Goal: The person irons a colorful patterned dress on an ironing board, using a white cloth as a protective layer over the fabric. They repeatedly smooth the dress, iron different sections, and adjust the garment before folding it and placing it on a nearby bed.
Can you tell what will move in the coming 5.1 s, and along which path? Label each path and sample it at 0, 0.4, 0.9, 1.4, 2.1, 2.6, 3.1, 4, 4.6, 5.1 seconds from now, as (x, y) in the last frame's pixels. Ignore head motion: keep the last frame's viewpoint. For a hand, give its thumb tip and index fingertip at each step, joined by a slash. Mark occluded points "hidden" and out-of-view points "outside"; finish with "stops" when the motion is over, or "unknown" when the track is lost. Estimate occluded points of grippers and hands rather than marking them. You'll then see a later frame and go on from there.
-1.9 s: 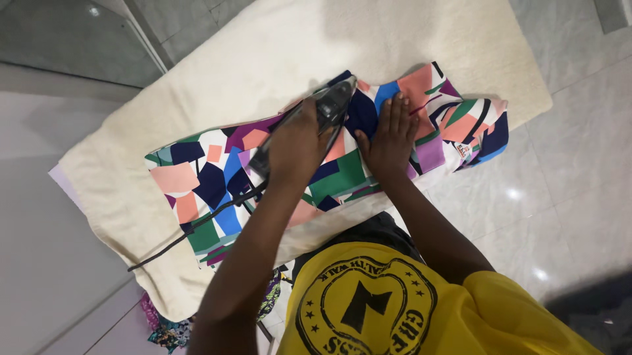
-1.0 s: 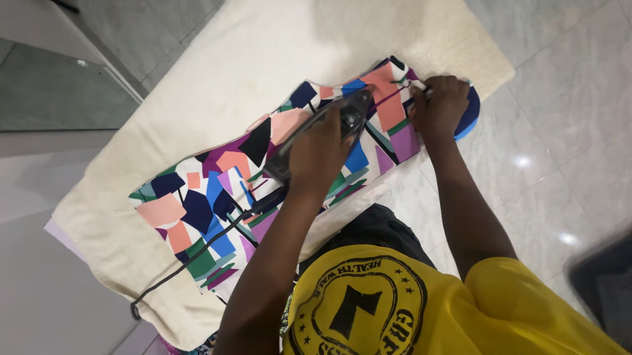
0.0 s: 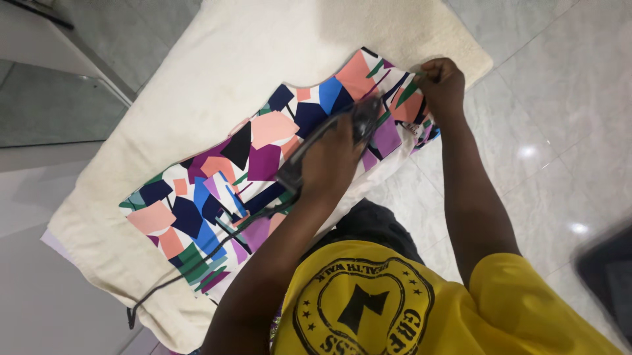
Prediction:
black electric iron: (331, 143) (332, 136) (254, 222) (223, 230) (229, 251) (204, 225) (181, 283) (169, 307) (128, 236) (166, 301)
left hand: (363, 143)/(348, 116) (355, 122)/(347, 104) (275, 220)/(251, 198) (230, 228)/(201, 228) (235, 237)/(209, 240) (199, 212)/(173, 210) (178, 278)/(148, 278) (157, 299)/(145, 293) (107, 229)/(80, 231) (148, 296)/(133, 290)
right hand: (418, 78)/(426, 67) (421, 75)/(431, 72) (428, 71)/(428, 63) (277, 191)/(265, 169) (273, 191)/(259, 168) (276, 187)/(262, 165) (219, 217)/(207, 196) (215, 227)/(204, 202) stops

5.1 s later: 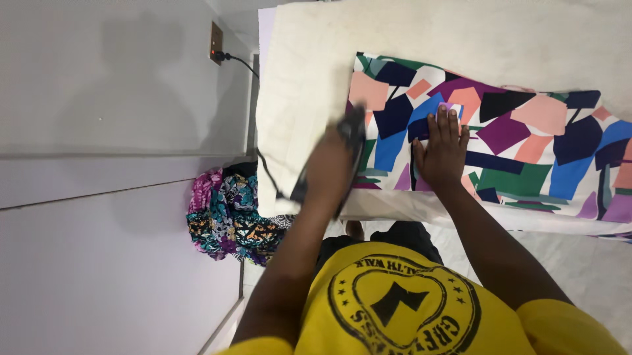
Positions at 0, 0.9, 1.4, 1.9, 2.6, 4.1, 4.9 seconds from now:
black electric iron: (334, 158) (331, 55) (288, 140) (294, 145) stops
colorful patterned sleeveless garment: (499, 146) (499, 146) (499, 146) (499, 146) (460, 143) (532, 256) outside
left hand: (345, 141)/(334, 124) (340, 51)/(311, 34) (296, 152)/(273, 153) (348, 193)/(328, 186) outside outside outside
right hand: (414, 141)/(431, 115) (415, 141)/(431, 115) (413, 141)/(430, 116) (511, 175)/(522, 165) (584, 235)/(578, 228) outside outside

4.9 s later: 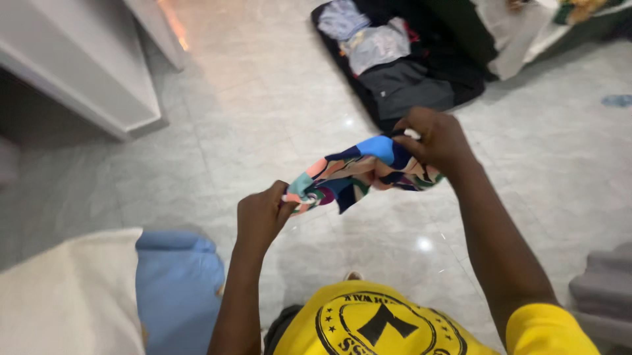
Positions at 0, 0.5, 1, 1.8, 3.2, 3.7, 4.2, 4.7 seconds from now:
colorful patterned sleeveless garment: (360, 176) (517, 210) (208, 147) (223, 160) stops
left hand: (301, 196)/(289, 190) (424, 243)/(411, 223) (64, 157)/(33, 165) (218, 183)/(215, 190) (231, 178)/(233, 178) (236, 173)/(238, 178) (233, 179)/(236, 179) (223, 175)/(227, 176)
right hand: (399, 137)/(402, 123) (519, 101)/(541, 86) unknown

